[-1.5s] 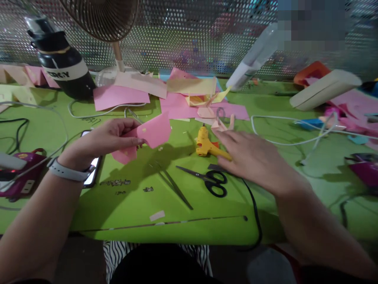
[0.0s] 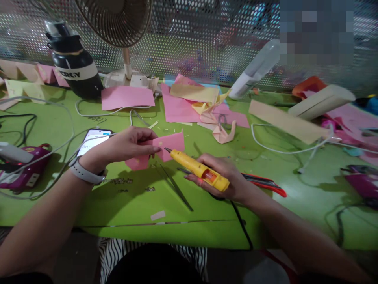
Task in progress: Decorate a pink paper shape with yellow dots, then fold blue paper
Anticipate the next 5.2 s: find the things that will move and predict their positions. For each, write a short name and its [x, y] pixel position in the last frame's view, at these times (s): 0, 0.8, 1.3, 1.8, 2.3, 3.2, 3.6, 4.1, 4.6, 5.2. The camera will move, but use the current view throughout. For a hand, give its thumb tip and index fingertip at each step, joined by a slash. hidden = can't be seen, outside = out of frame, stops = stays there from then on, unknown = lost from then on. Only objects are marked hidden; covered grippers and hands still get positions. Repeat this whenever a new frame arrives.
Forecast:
pink paper shape with yellow dots: [155, 151] [155, 151] [156, 152] [155, 151] [154, 151] [147, 138] stops
yellow hot glue gun: [198, 169] [199, 168] [199, 168] [199, 170] [199, 174] [192, 150] stops
metal tweezers: [176, 189] [176, 189] [176, 189] [176, 189] [176, 189] [171, 180] [192, 168] [199, 169] [198, 147] [191, 145]
left hand: [161, 152]/[160, 152] [161, 152]/[159, 153] [161, 152]/[160, 153] [161, 152]/[160, 153] [161, 151]/[159, 152] [153, 137]/[152, 139] [153, 138]/[152, 139] [155, 138]/[153, 140] stops
right hand: [188, 177]/[198, 174] [190, 177]/[200, 174] [190, 177]/[200, 175] [192, 180]/[198, 175] [190, 184]/[198, 176] [176, 195]/[181, 189] [196, 170]/[190, 166] [187, 177]/[183, 182] [183, 150]/[178, 146] [179, 148]/[175, 145]

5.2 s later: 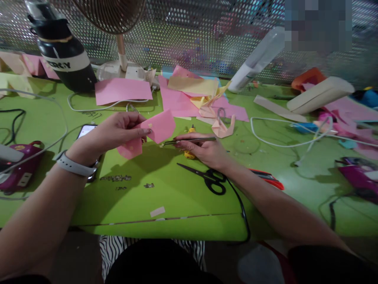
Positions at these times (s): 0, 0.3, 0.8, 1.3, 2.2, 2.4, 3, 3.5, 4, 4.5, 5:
pink paper shape with yellow dots: [146, 133] [146, 134] [145, 136] [151, 143] [150, 147] [151, 142] [153, 141] [154, 141] [153, 146] [153, 149] [153, 150]
metal tweezers: [190, 140] [190, 142] [203, 146] [215, 162] [213, 165] [216, 146] [212, 141] [212, 141] [221, 139] stops
left hand: [154, 134]/[153, 135] [154, 134]/[153, 136] [153, 134]/[151, 138] [160, 146]/[159, 147] [161, 148]/[155, 154] [161, 143]/[157, 149] [163, 142]/[159, 148] [164, 143]/[158, 148] [164, 150]/[161, 151] [164, 154]/[161, 155] [165, 155]/[162, 156]
right hand: [178, 144]/[174, 141] [179, 145]/[174, 143] [189, 148]/[183, 145] [189, 162]/[177, 154] [189, 165]/[180, 157] [200, 148]/[194, 141] [201, 142]/[197, 139] [202, 139]/[199, 139] [209, 139]/[205, 138] [207, 142]/[201, 140] [205, 142]/[202, 141]

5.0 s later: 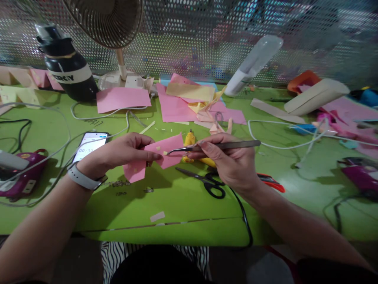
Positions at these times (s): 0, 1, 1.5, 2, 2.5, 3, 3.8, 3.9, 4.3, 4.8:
pink paper shape with yellow dots: [152, 155] [152, 157] [153, 157] [152, 157] [151, 159] [152, 159] [154, 163] stops
metal tweezers: [213, 147] [213, 146] [213, 147] [215, 147] [219, 148] [214, 149] [210, 150] [209, 150] [207, 151] [203, 153]
tiny yellow paper dot: [165, 153] [165, 154] [165, 154] [165, 155] hidden hidden [165, 161] stops
left hand: [163, 160]/[161, 161] [164, 162]/[161, 163] [164, 163]/[162, 163] [164, 164]/[161, 164] [162, 164]/[153, 163] [164, 167]/[154, 165] [167, 174]/[163, 168] [168, 174]/[163, 168] [167, 173]/[165, 167] [169, 174]/[167, 170]
right hand: [201, 147]/[198, 146] [200, 147]/[198, 147] [201, 146]/[198, 147] [202, 147]/[199, 147] [206, 147]/[205, 146] [203, 148]/[201, 147] [200, 151]/[199, 148] [198, 150]/[197, 149] [196, 152]/[195, 149] [194, 155]/[191, 151]

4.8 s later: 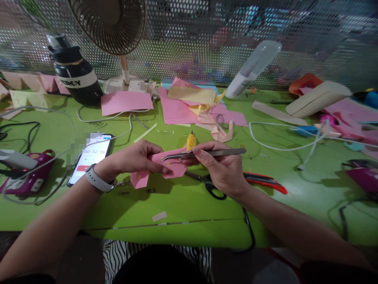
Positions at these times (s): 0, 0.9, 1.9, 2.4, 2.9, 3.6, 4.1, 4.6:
pink paper shape with yellow dots: [158, 166] [163, 159] [167, 158] [169, 156] [172, 156] [171, 157] stops
metal tweezers: [204, 154] [202, 182] [198, 182] [197, 180] [198, 181] [202, 184] [222, 160] [222, 164]
tiny yellow paper dot: [168, 163] [173, 146] [176, 143] [177, 140] [179, 139] [180, 142] hidden hidden
left hand: [171, 174]/[169, 170] [167, 155]/[168, 165] [168, 152]/[169, 160] [170, 151]/[172, 159] [170, 150]/[176, 154] [171, 153]/[179, 154] [171, 154]/[173, 163] [169, 153]/[175, 159]
right hand: [195, 155]/[192, 152] [188, 178]/[185, 176] [185, 181]/[179, 182] [184, 180]/[178, 181] [184, 180]/[182, 175] [190, 181]/[184, 177] [202, 158]/[199, 152] [199, 162]/[198, 152]

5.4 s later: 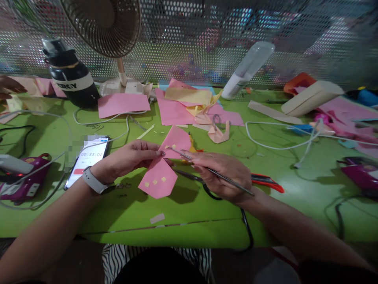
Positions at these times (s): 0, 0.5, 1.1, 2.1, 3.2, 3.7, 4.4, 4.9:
pink paper shape with yellow dots: [164, 161] [162, 159] [161, 164] [166, 169] [172, 175] [166, 175] [147, 157] [146, 155]
metal tweezers: [213, 171] [209, 175] [212, 176] [193, 174] [187, 187] [205, 177] [183, 190] [239, 161]
tiny yellow paper dot: [174, 147] [173, 146] [174, 153] [179, 157] hidden hidden [161, 151] [160, 147]
left hand: [165, 156]/[166, 163] [162, 154]/[165, 155] [164, 158]/[165, 164] [172, 162]/[176, 167] [174, 174]/[173, 183] [171, 169]/[170, 178] [154, 154]/[156, 157] [154, 151]/[156, 153]
right hand: [194, 167]/[187, 164] [191, 174]/[187, 169] [196, 173]/[186, 169] [187, 164]/[183, 156] [180, 170]/[181, 169] [191, 165]/[186, 168] [179, 176]/[181, 182] [221, 147]/[201, 146]

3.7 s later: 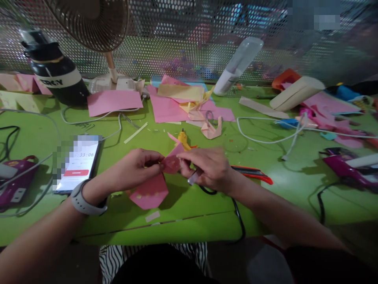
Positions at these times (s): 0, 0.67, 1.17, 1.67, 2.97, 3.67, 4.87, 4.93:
pink paper shape with yellow dots: [159, 174] [140, 156] [139, 154] [140, 156] [141, 161] [142, 163] [139, 158] [140, 157]
yellow hot glue gun: [185, 144] [185, 144] [185, 144] [185, 144] [202, 149] [186, 163] [194, 146] [190, 148]
metal tweezers: [198, 174] [177, 187] [230, 157] [207, 141] [197, 131] stops
left hand: [164, 167]/[164, 176] [147, 152]/[150, 156] [146, 149]/[149, 152] [149, 152]/[149, 156] [149, 156]/[147, 161] [151, 158]/[150, 163] [149, 153]/[148, 158] [149, 153]/[149, 157]
right hand: [184, 162]/[179, 165] [173, 174]/[175, 180] [213, 144]/[194, 143] [202, 136]/[194, 138] [192, 165]/[198, 158] [178, 179]/[191, 174] [189, 157]/[195, 148] [189, 156]/[193, 148]

